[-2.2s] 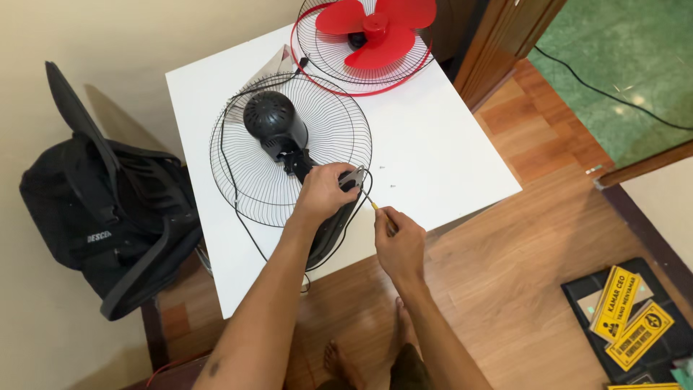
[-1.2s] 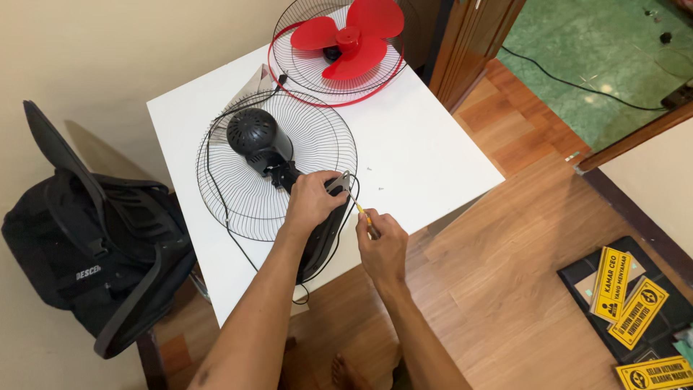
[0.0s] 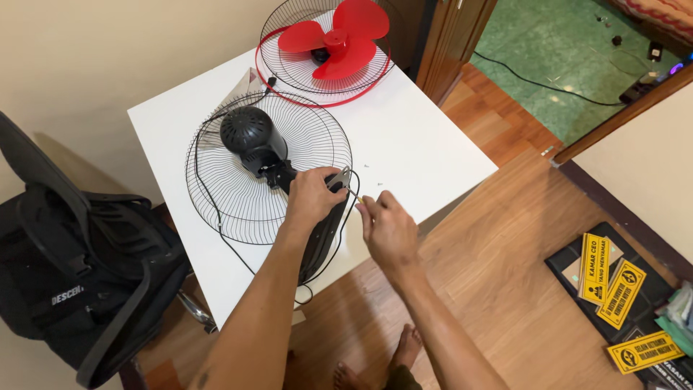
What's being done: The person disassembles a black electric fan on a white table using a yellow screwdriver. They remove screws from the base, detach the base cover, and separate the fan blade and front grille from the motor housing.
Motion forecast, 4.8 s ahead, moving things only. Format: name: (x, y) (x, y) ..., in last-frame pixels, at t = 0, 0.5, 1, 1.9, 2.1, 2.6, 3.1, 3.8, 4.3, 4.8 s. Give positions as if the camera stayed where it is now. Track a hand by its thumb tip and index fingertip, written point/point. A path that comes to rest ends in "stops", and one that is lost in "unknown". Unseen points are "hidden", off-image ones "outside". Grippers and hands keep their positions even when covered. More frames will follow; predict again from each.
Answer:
yellow screwdriver: (360, 200) (364, 204) (364, 203) (364, 205) (366, 202) stops
left hand: (346, 193)/(339, 174) (346, 195)/(340, 176) (346, 193)/(341, 176) (345, 193)/(341, 175) (347, 194)/(342, 175) (348, 193)/(341, 175) (346, 194)/(341, 176) (349, 193)/(346, 166) (348, 193)/(353, 188) (348, 193)/(353, 186)
right hand: (359, 205)/(364, 200) (366, 208)/(373, 212) (368, 207)/(373, 219) (372, 199)/(367, 221) (366, 206)/(376, 200) (366, 203)/(377, 194) (367, 206)/(376, 196) (373, 197)/(373, 200) (376, 197)/(382, 195) (375, 204)/(376, 216)

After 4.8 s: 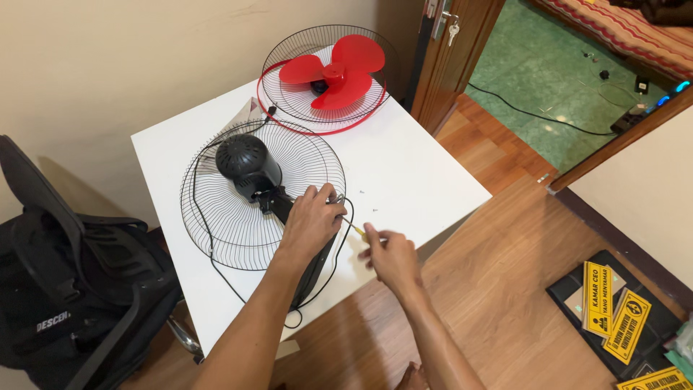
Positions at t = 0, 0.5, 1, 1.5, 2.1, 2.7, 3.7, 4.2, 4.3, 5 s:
yellow screwdriver: (361, 232) (362, 234) (402, 226) (402, 233) (351, 253) (347, 259) (344, 248) (341, 244) (347, 251) (345, 242)
V-shaped metal bracket: (339, 200) (336, 201) (313, 209) (313, 209) (313, 209) (318, 218) (319, 220) (323, 216) stops
left hand: (337, 220)/(343, 214) (334, 219)/(335, 217) (371, 242)/(373, 236) (372, 234)/(371, 225) (315, 234)/(294, 201) (322, 238)/(308, 214) (322, 237)/(308, 214) (324, 236)/(310, 211) (324, 236)/(311, 211) (319, 234)/(314, 207)
right hand: (365, 232)/(366, 244) (356, 237)/(367, 236) (397, 227)/(401, 231) (401, 234)/(402, 235) (350, 255)/(350, 246) (345, 260)/(346, 250) (350, 249)/(349, 265) (342, 249)/(344, 244) (339, 252)/(342, 239) (349, 234)/(350, 248)

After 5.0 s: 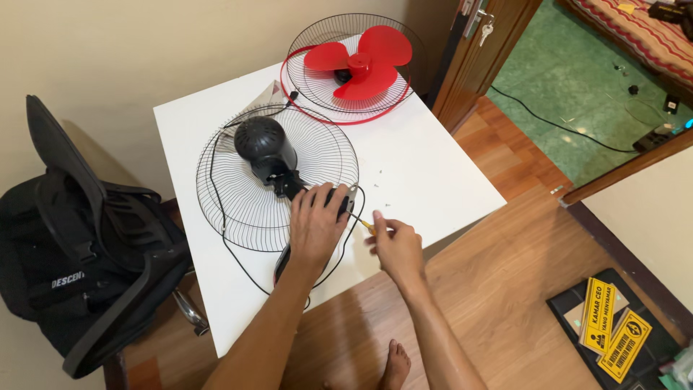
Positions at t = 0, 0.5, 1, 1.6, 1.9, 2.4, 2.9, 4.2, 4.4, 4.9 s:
yellow screwdriver: (368, 226) (367, 226) (365, 221) (375, 229) (387, 226) (383, 231) (386, 227) (396, 224) (400, 218) (413, 201)
V-shaped metal bracket: (351, 194) (350, 191) (349, 189) (346, 188) (347, 192) hidden hidden (349, 235) (346, 234) (348, 253)
left hand: (344, 216)/(343, 188) (346, 213)/(341, 194) (344, 212)/(351, 201) (343, 215)/(340, 215) (341, 204)/(334, 204) (348, 209)/(339, 205) (347, 205)/(341, 204) (380, 242)/(381, 241) (387, 233)/(388, 231) (394, 262)/(367, 243)
right hand: (374, 219)/(372, 232) (371, 220)/(370, 233) (368, 218)/(371, 226) (369, 230)/(378, 224) (383, 226)/(386, 223) (379, 227)/(381, 227) (382, 226)/(385, 227) (384, 229)/(383, 236) (390, 227)/(388, 231) (403, 208)/(402, 210)

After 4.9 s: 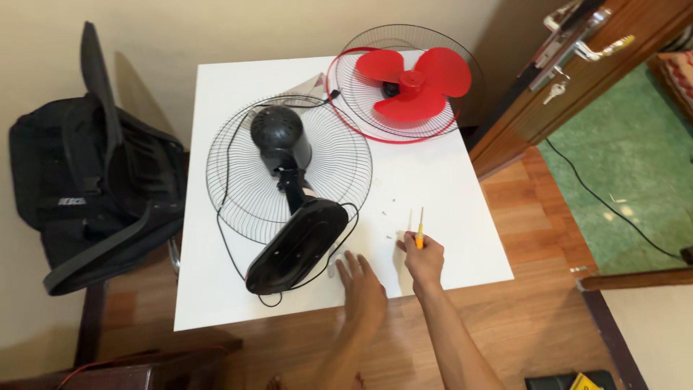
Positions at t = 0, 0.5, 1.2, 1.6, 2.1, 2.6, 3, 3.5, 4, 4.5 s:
yellow screwdriver: (420, 230) (391, 234) (316, 298) (292, 295) (289, 283) (294, 273) (298, 276) (303, 264) stops
V-shaped metal bracket: (335, 261) (359, 235) stops
left hand: (378, 287)/(357, 257) (353, 273)/(358, 257) (282, 251)/(281, 225) (284, 249)/(281, 223) (286, 248)/(284, 222) (288, 246)/(283, 222) (291, 239)/(285, 216) stops
right hand: (407, 234)/(405, 235) (384, 246)/(388, 235) (312, 306)/(324, 292) (290, 303)/(297, 288) (287, 287)/(294, 274) (289, 281)/(301, 271) (292, 278)/(298, 259) (307, 260)/(307, 280) (315, 254)/(303, 268) (301, 259)/(309, 263)

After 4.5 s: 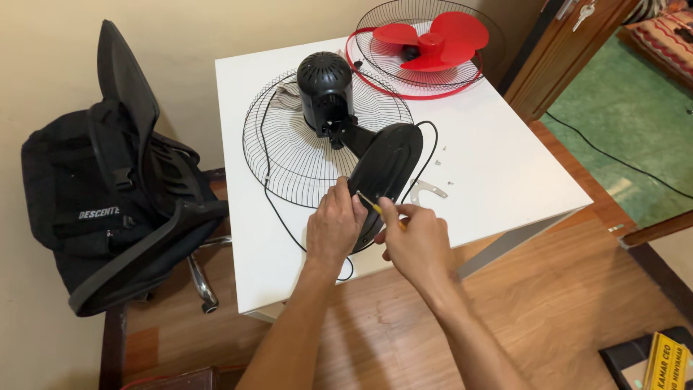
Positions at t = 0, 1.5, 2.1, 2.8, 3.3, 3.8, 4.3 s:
yellow screwdriver: (378, 209) (380, 207) (388, 200) (478, 234) (468, 228) (472, 164) (436, 196)
left hand: (355, 197)/(341, 179) (361, 198)/(366, 182) (364, 189)/(361, 180) (441, 202)/(435, 202) (428, 239)/(433, 230) (388, 253)/(392, 240) (367, 232)/(370, 218)
right hand: (379, 203)/(384, 213) (387, 207)/(396, 212) (391, 205)/(397, 201) (494, 236)/(482, 247) (478, 228)/(469, 239) (449, 179)/(461, 181) (419, 204)/(426, 210)

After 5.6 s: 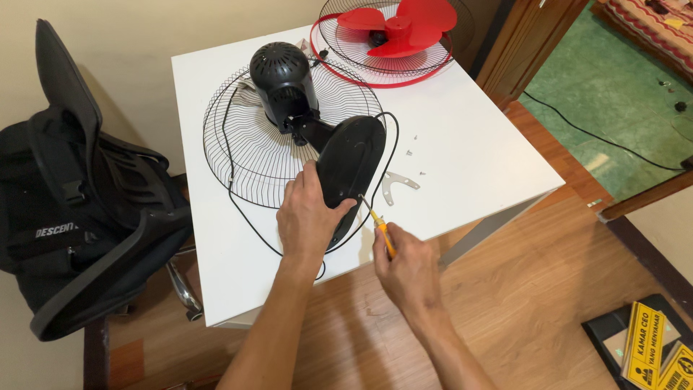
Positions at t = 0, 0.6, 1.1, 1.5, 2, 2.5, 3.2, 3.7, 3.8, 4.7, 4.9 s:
yellow screwdriver: (379, 223) (378, 222) (385, 210) (376, 206) (379, 206) (379, 204) (387, 206) (384, 205) (384, 203) (377, 208) (383, 209)
right hand: (379, 231)/(386, 231) (383, 224)/(379, 235) (380, 210)/(393, 211) (378, 209)/(385, 200) (374, 210)/(384, 202) (378, 208)/(386, 204) (376, 202)/(386, 200) (374, 201)/(384, 196) (388, 198)/(393, 213) (381, 203)/(382, 220) (377, 211)/(385, 202)

